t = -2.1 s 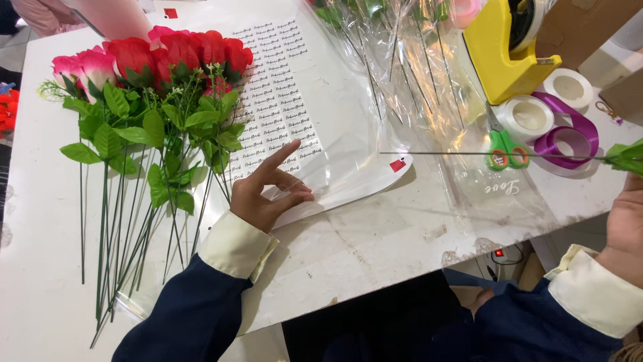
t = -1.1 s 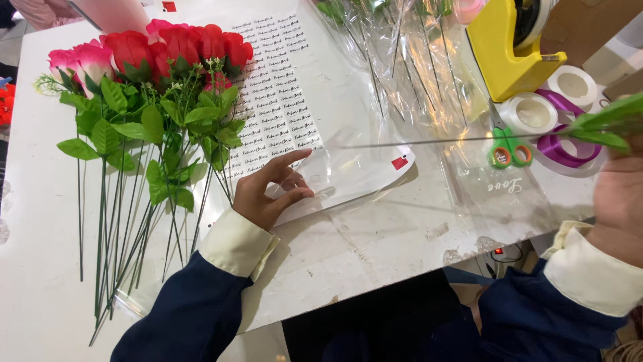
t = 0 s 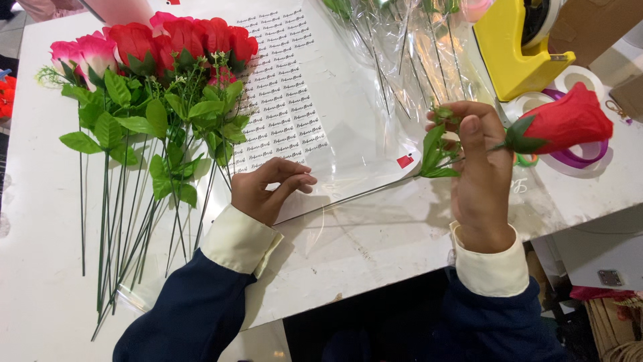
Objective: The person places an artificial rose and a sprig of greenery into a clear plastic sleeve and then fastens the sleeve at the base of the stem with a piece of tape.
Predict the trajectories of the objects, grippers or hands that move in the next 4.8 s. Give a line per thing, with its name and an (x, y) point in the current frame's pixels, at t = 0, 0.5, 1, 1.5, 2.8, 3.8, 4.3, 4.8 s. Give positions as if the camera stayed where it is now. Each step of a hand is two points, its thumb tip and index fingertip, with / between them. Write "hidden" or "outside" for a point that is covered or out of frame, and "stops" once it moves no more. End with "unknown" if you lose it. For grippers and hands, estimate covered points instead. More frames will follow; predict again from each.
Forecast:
red artificial rose with leafy stem: (430, 169) (394, 162) (381, 161) (406, 158) (395, 162) (373, 156) (352, 171) (342, 188)
clear plastic sleeve printed Love: (311, 189) (313, 191) (310, 197) (317, 200) (330, 217) (320, 217) (326, 198) (325, 202)
left hand: (306, 176)/(304, 175) (308, 183)/(314, 173) (311, 182)/(309, 167) (319, 179)/(316, 166) (348, 218)/(346, 157) (342, 187)/(322, 130) (360, 161)/(344, 114) (357, 170)/(326, 108)
right hand: (469, 116)/(450, 113) (446, 101)/(387, 94) (423, 109)/(363, 113) (443, 101)/(406, 96) (430, 115)/(403, 95) (467, 97)/(454, 99) (428, 116)/(411, 96) (413, 138)/(394, 126)

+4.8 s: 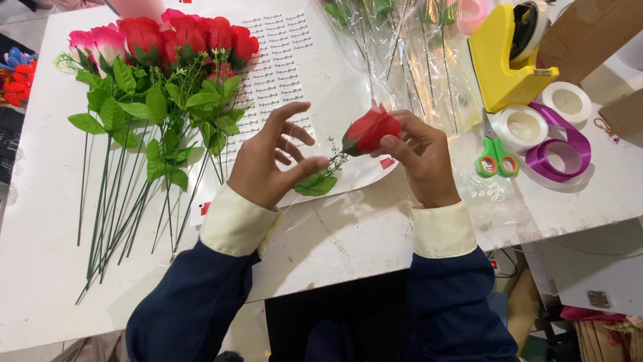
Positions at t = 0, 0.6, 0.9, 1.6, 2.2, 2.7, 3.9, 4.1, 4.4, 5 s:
red artificial rose with leafy stem: (316, 181) (313, 174) (309, 160) (250, 81) (218, 209) (222, 211) (236, 225) (235, 224) (237, 225) (233, 232)
clear plastic sleeve printed Love: (299, 193) (294, 188) (294, 177) (262, 106) (242, 215) (243, 215) (258, 233) (248, 230) (246, 232) (241, 236)
left hand: (329, 164)/(305, 105) (307, 200)/(306, 150) (307, 187)/(295, 132) (227, 89)/(233, 69) (125, 197)/(131, 167) (98, 226)/(109, 202) (123, 243)/(87, 229) (305, 244)/(303, 238) (312, 238)/(308, 235) (314, 240)/(315, 236)
right hand: (385, 139)/(372, 128) (394, 125)/(386, 101) (427, 118)/(420, 73) (326, 213)/(321, 185) (406, 247)/(384, 212) (403, 202)/(401, 167) (339, 233)/(340, 239) (334, 228)/(340, 232) (344, 239)/(352, 234) (346, 229)/(354, 226)

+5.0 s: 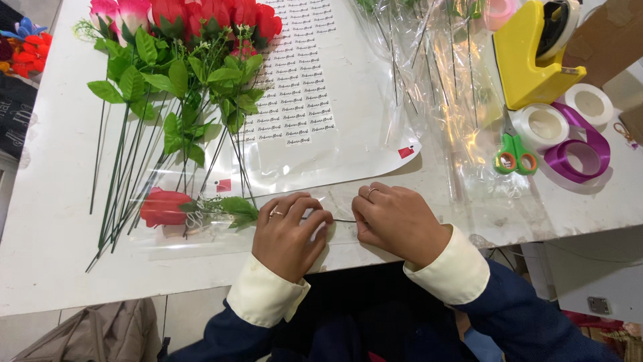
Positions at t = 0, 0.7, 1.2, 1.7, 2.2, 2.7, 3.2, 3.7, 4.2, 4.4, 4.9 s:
clear plastic sleeve printed Love: (253, 216) (258, 217) (260, 217) (260, 217) (262, 215) (260, 215) (260, 216) (260, 217) (262, 215) (262, 214) (276, 218)
left hand: (326, 225)/(328, 221) (331, 212)/(332, 215) (332, 220)/(334, 215) (330, 217)/(335, 205) (330, 216)/(338, 208) (336, 221)/(337, 208) (334, 219)/(337, 210) (335, 212)/(336, 213) (335, 212)/(336, 213) (334, 210)/(336, 212) (354, 214)/(357, 217)
right hand: (358, 217)/(365, 215) (359, 217)/(368, 217) (361, 219)/(368, 218) (370, 218)/(377, 220) (358, 220)/(358, 211) (359, 220)/(358, 218) (355, 220)/(357, 217) (354, 222)/(357, 217) (368, 221)/(368, 210) stops

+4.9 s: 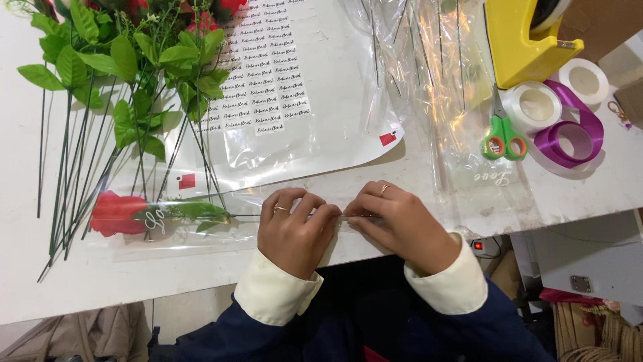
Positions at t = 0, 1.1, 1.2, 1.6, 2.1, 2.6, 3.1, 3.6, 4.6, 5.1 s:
clear plastic sleeve printed Love: (247, 216) (247, 215) (249, 215) (248, 214) (246, 214) (247, 212) (246, 213) (247, 213) (233, 217) (253, 219)
left hand: (333, 209)/(335, 212) (335, 206)/(336, 211) (335, 207)/(336, 212) (333, 210)/(337, 197) (334, 209)/(337, 208) (330, 213)/(334, 209) (327, 213)/(334, 204) (327, 212)/(335, 205) (326, 215)/(323, 222) (331, 280)/(327, 266)
right hand: (350, 219)/(352, 215) (346, 215)/(348, 209) (348, 215)/(350, 209) (342, 225)/(346, 209) (343, 217)/(346, 210) (343, 214)/(345, 213) (344, 212)/(343, 209) (344, 213)/(343, 207) (338, 222)/(343, 217) (341, 220)/(342, 219)

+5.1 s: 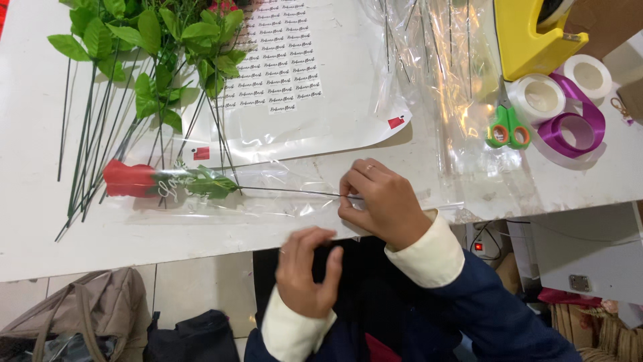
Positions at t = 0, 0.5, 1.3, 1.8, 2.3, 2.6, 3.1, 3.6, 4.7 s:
red artificial rose with leafy stem: (227, 186) (254, 99) (304, 84) (334, 66) (322, 70) (310, 73) (377, 114) (390, 165) (381, 147)
clear plastic sleeve printed Love: (263, 190) (282, 137) (318, 122) (341, 109) (332, 113) (324, 119) (365, 150) (358, 186) (351, 168)
left hand: (336, 248)/(332, 236) (341, 224)/(332, 220) (352, 219)/(348, 218) (358, 210)/(353, 207) (356, 213)/(351, 203) (362, 206)/(360, 208) (331, 241)/(336, 244) (275, 245)/(285, 247) (266, 232)/(269, 230)
right hand: (347, 196)/(348, 194) (356, 223)/(360, 233) (357, 224)/(361, 221) (367, 216)/(366, 209) (366, 214)/(394, 206) (361, 205)/(390, 209) (545, 51)/(471, 71) (531, 64)/(493, 79) (521, 74)/(499, 69)

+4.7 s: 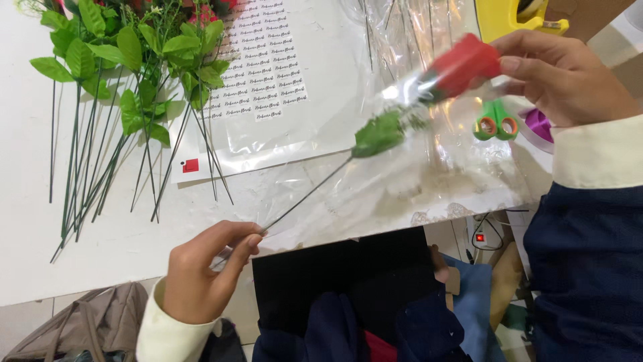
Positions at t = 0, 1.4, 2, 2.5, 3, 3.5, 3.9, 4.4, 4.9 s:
red artificial rose with leafy stem: (366, 147) (367, 90) (387, 109) (455, 140) (397, 98) (394, 115) (357, 112) (354, 132) (317, 155)
clear plastic sleeve printed Love: (338, 169) (352, 126) (370, 148) (426, 171) (382, 140) (380, 155) (354, 151) (354, 171) (326, 190)
left hand: (255, 239)/(260, 237) (306, 224)/(310, 231) (328, 242)/(332, 237) (332, 255)/(340, 260) (339, 237)/(348, 257) (341, 249)/(348, 265) (337, 249)/(350, 254) (214, 137)/(248, 116) (270, 16)/(261, 10)
right hand: (501, 65)/(479, 60) (337, 219)/(328, 195) (342, 239)/(311, 230) (348, 254)/(330, 253) (351, 234)/(338, 243) (358, 244)/(327, 237) (347, 235)/(334, 245) (357, 253)/(350, 267) (348, 259)/(332, 269)

